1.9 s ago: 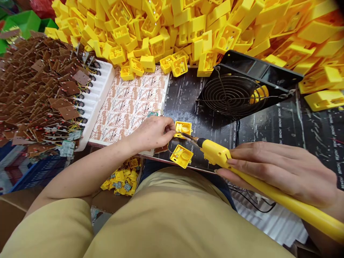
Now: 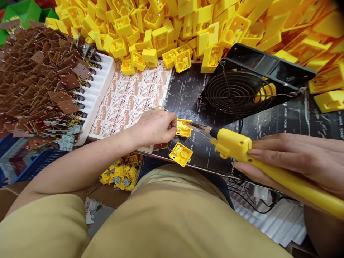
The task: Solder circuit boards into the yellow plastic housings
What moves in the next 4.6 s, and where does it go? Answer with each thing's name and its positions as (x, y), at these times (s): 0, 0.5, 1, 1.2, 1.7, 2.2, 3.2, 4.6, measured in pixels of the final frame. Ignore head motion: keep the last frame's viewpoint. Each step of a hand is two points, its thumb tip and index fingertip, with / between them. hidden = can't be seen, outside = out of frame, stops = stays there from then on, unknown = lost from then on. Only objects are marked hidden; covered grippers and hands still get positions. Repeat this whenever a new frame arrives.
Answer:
yellow soldering gun: (255, 159) (255, 157) (244, 161) (244, 161) (244, 161) (233, 163) (225, 162) (257, 150)
yellow plastic housing: (183, 128) (182, 128) (181, 128) (181, 128) (181, 127) (181, 126) (182, 126) (181, 139)
left hand: (170, 128)/(171, 130) (171, 127)/(173, 129) (172, 122)/(172, 124) (172, 122)/(173, 122) (172, 121)/(173, 122) (172, 120)/(172, 121) (173, 121)/(172, 121) (175, 92)/(170, 93)
right hand: (238, 163)/(249, 157) (236, 156)/(246, 134) (225, 159)/(240, 141) (224, 157)/(241, 138) (223, 156)/(244, 137) (214, 158)/(225, 159) (211, 159)/(220, 162) (236, 165)/(261, 129)

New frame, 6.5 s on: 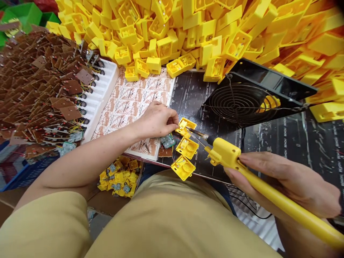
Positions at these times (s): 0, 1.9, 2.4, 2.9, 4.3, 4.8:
yellow plastic housing: (175, 67) (175, 67) (175, 67) (175, 67) (175, 67) (169, 81)
left hand: (175, 126)/(175, 127) (173, 116)/(175, 101) (178, 111)/(179, 113) (179, 121)/(179, 122) (181, 110)/(180, 110) (176, 90)/(169, 82)

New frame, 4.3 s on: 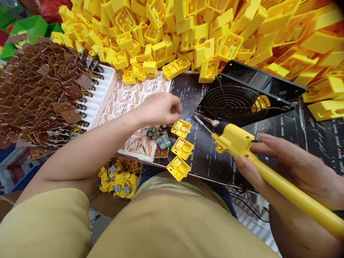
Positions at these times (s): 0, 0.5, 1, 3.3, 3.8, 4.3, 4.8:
yellow soldering gun: hidden hidden (242, 146) (260, 150) (227, 155) (222, 151) (225, 151)
yellow plastic housing: (171, 70) (165, 84) (172, 105) (179, 119) stops
left hand: (176, 111)/(175, 111) (172, 92)/(165, 84) (173, 100)/(175, 98) (168, 120)/(169, 120) stops

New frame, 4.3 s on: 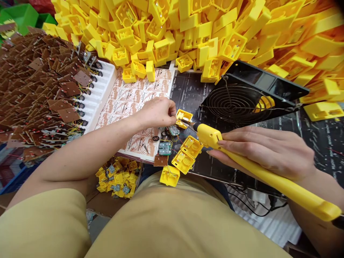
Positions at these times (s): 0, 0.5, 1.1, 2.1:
yellow soldering gun: (231, 152) (235, 152) (241, 150) hidden
right hand: (213, 151)/(217, 151) (222, 152)/(229, 153) (227, 150)/(237, 150) unknown

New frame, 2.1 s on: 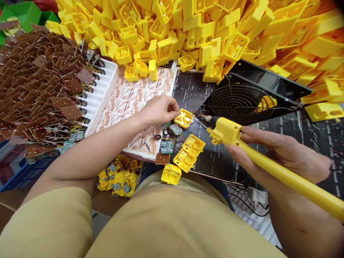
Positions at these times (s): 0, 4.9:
black square fan: (252, 95) outside
left hand: (176, 114)/(176, 115) (290, 91)/(299, 68)

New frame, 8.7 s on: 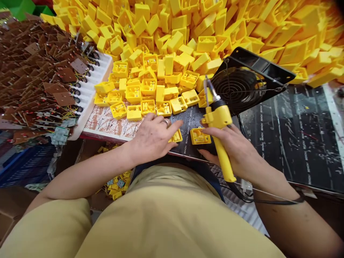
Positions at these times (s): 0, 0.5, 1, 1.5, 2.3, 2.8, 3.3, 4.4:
yellow soldering gun: (218, 133) (218, 129) (210, 128) (198, 128) (197, 129) (194, 127) (191, 125) (210, 144)
yellow plastic housing: (200, 136) (201, 135) (198, 141) (195, 141) (193, 140) stops
yellow plastic housing: (175, 136) (183, 141) (177, 137) stops
yellow plastic housing: hidden hidden (153, 139) (154, 134) (166, 135) (159, 137) stops
brown circuit board with wired parts: hidden hidden hidden hidden hidden (56, 102) (108, 107) (136, 140)
left hand: (177, 142)/(182, 120) (177, 145)/(189, 127) (156, 149)/(153, 128) (159, 132)/(152, 123) (164, 142)/(167, 125) (75, 102)/(69, 95) (113, 109)/(115, 97) (139, 134)/(139, 135)
right hand: (202, 146)/(203, 132) (203, 143)/(203, 129) (186, 152)/(193, 129) (181, 146)/(181, 130) (185, 141)/(182, 125) unknown

